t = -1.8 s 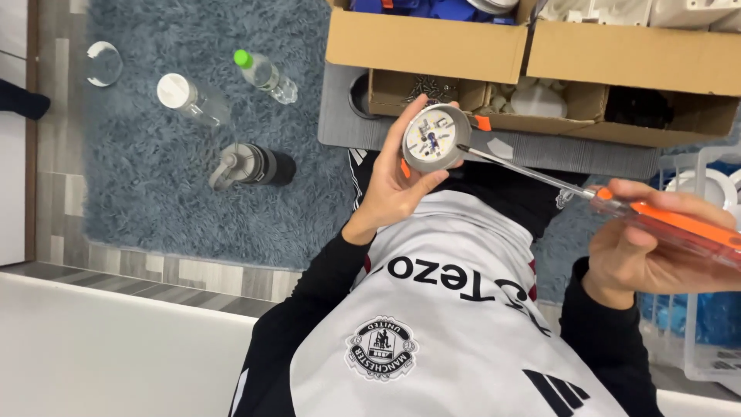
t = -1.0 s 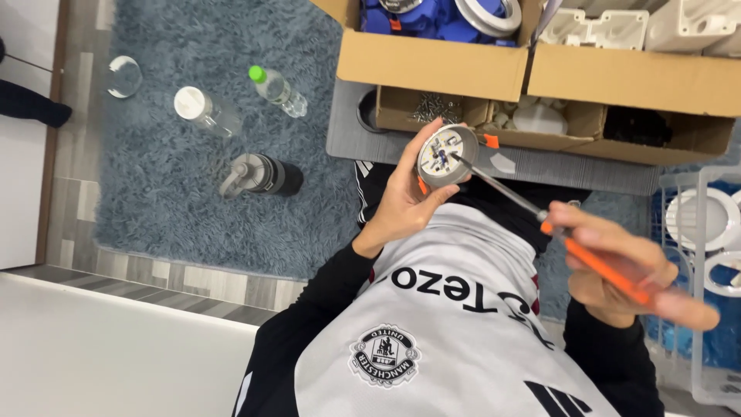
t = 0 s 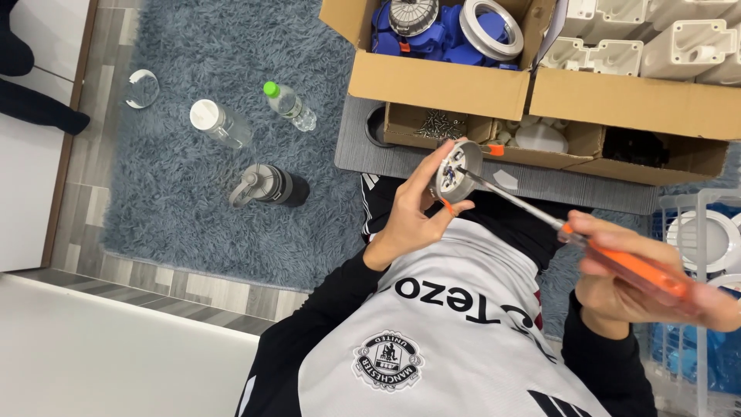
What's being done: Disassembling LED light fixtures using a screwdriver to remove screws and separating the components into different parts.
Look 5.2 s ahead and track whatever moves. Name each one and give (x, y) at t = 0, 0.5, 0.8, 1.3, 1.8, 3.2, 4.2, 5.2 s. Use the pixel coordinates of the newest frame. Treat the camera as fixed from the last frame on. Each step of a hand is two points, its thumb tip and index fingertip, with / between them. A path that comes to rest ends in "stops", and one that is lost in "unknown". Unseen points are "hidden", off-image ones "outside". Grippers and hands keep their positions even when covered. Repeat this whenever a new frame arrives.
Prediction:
orange-handled screwdriver: (579, 240) (609, 243) (602, 238) (595, 242) (587, 238) (511, 252) (530, 266) (526, 238)
gray round LED housing with orange clips: (459, 171) (451, 157) (448, 155) (456, 157) (455, 158) (468, 198) (495, 216) (444, 36)
left hand: (471, 210)/(453, 143) (464, 199)/(439, 128) (463, 197)/(432, 127) (469, 200)/(441, 131) (469, 202)/(441, 134) (496, 225)/(483, 161) (484, 224)/(482, 200) (441, 63)/(432, 39)
right hand: (587, 278)/(613, 246) (629, 274)/(740, 304) (630, 268)/outside (623, 269)/(736, 308) (606, 250)/(729, 290) (470, 239)/(493, 205) (509, 240)/(512, 236) (509, 249)/(512, 225)

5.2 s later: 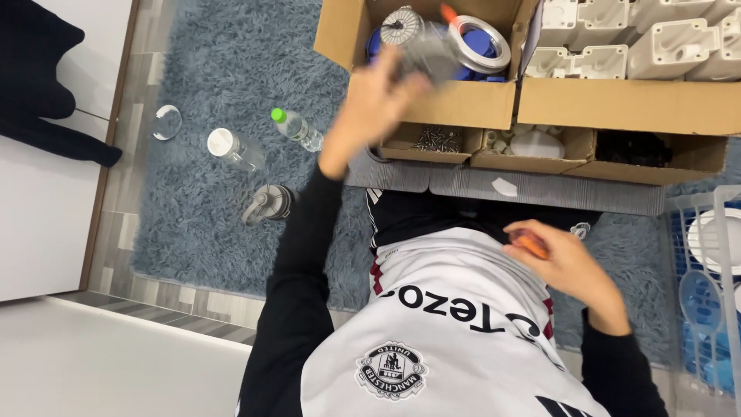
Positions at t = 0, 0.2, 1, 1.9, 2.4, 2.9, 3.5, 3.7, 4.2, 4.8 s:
orange-handled screwdriver: (531, 244) (528, 245) (511, 239) (511, 239) (511, 239) (511, 239) (511, 239) (511, 239) (511, 239) (526, 226)
gray round LED housing with orange clips: (428, 56) (395, 25) (386, 21) stops
gray round LED housing with orange clips and black wire: hidden hidden hidden hidden hidden (586, 233) (437, 197) (433, 197) (422, 189) (419, 181)
white diffuser disc: hidden hidden hidden hidden hidden hidden (498, 150) (486, 140) (488, 129) (488, 129)
left hand: (423, 83)/(415, 60) (389, 29)/(383, 33) (416, 71)/(417, 55) (516, 219)/(522, 216) (503, 231)/(506, 225) (498, 263)/(512, 202) (459, 226)/(441, 165) (448, 224)/(429, 156) (435, 217)/(415, 155) (395, 183)/(422, 146)
right hand: (509, 256)/(511, 232) (497, 240)/(524, 218) (652, 252)/(650, 243) outside unknown

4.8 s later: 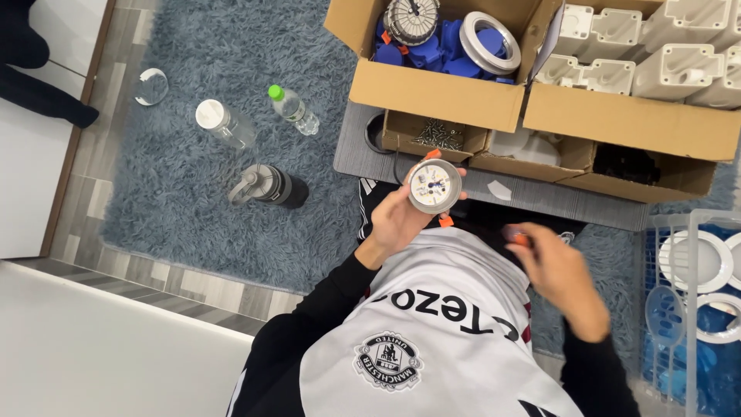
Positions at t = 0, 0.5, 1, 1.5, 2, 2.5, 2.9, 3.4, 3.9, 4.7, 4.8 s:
orange-handled screwdriver: (523, 240) (605, 244) (608, 235) (594, 227) (586, 234) (586, 229) (587, 229) (592, 231) (595, 233) (589, 241) (588, 243)
gray round LED housing with orange clips and black wire: (434, 186) (441, 192) (447, 197) (451, 203) (452, 204) (452, 202) stops
left hand: (410, 187)/(439, 152) (417, 198)/(442, 158) (424, 208)/(445, 160) (427, 219)/(452, 168) (435, 224)/(452, 170) (437, 223)/(450, 169) (431, 214)/(451, 163) (429, 213)/(455, 164) (427, 211)/(453, 164) (420, 204)/(452, 162) (421, 204)/(452, 162)
right hand: (511, 249)/(520, 227) (624, 245)/(713, 233) (621, 241)/(721, 237) (613, 236)/(727, 245) (599, 242)/(723, 256) (608, 235)/(725, 236) (613, 237)/(724, 247) (622, 245)/outside (630, 251)/outside (616, 247)/(734, 283) (614, 248)/(732, 287)

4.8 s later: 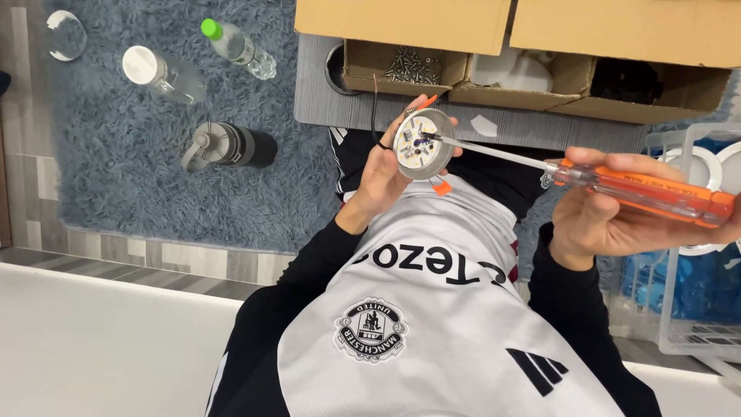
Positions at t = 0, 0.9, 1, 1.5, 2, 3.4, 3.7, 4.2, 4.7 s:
orange-handled screwdriver: (577, 175) (560, 214) (563, 216) (563, 206) (563, 203) (564, 197) stops
gray round LED housing with orange clips and black wire: (424, 144) (430, 150) (431, 150) (412, 131) (417, 133) stops
left hand: (389, 156)/(424, 97) (410, 168)/(434, 105) (404, 162)/(434, 103) (373, 138)/(423, 84) (380, 139)/(425, 84) (384, 145)/(424, 87) (387, 146)/(424, 86) (395, 150)/(416, 85) (404, 158)/(414, 87)
right hand: (610, 187)/outside (644, 262)/(576, 222) (599, 259)/(585, 227) (733, 259)/(586, 209) (728, 246)/(587, 200) (710, 226)/(586, 198) (727, 224)/(590, 197) (676, 221)/(620, 200) (666, 215)/(626, 204)

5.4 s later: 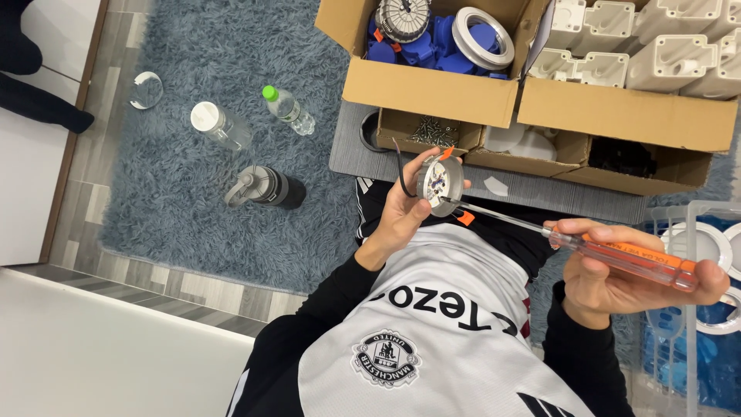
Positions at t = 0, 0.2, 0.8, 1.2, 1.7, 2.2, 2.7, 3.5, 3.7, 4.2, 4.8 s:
right hand: (588, 259)/(702, 278) (584, 260)/(703, 277) (600, 260)/(675, 257) (595, 256)/(708, 275) (592, 256)/(706, 275) (587, 265)/(689, 274) (597, 257)/(715, 278) (595, 262)/(717, 285) (594, 261)/(715, 284) (592, 263)/(720, 287) (597, 267)/(724, 285)

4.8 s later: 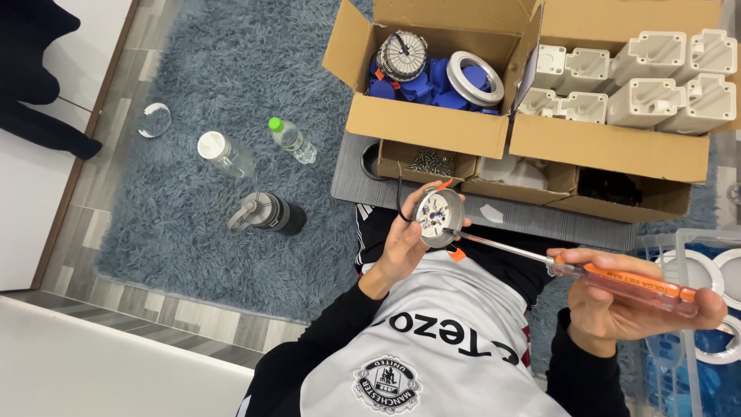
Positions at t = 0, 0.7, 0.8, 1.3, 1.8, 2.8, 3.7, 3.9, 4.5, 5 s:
orange-handled screwdriver: (570, 268) (568, 265) (567, 263) (566, 261) (563, 257) (565, 249) (559, 252) (557, 252) (556, 250) (562, 238)
gray round LED housing with orange clips and black wire: (439, 218) (437, 216) (436, 216) (436, 213) (435, 215) (437, 214) (433, 211) (432, 210) (431, 210) (429, 196)
left hand: (422, 226)/(440, 181) (425, 231)/(434, 180) (425, 232)/(433, 180) (425, 232)/(432, 179) (426, 233)/(431, 182) (424, 229)/(433, 177) (420, 227)/(427, 177) (418, 226)/(426, 176) (418, 224)/(425, 175) (418, 215)/(421, 166)
right hand: (588, 287)/(703, 303) (598, 284)/(696, 297) (596, 283)/(692, 294) (595, 278)/(692, 287) (588, 272)/(688, 284) (590, 266)/(694, 279) (585, 267)/(685, 277) (584, 266)/(683, 277) (584, 262)/(682, 270) (602, 253)/(686, 273)

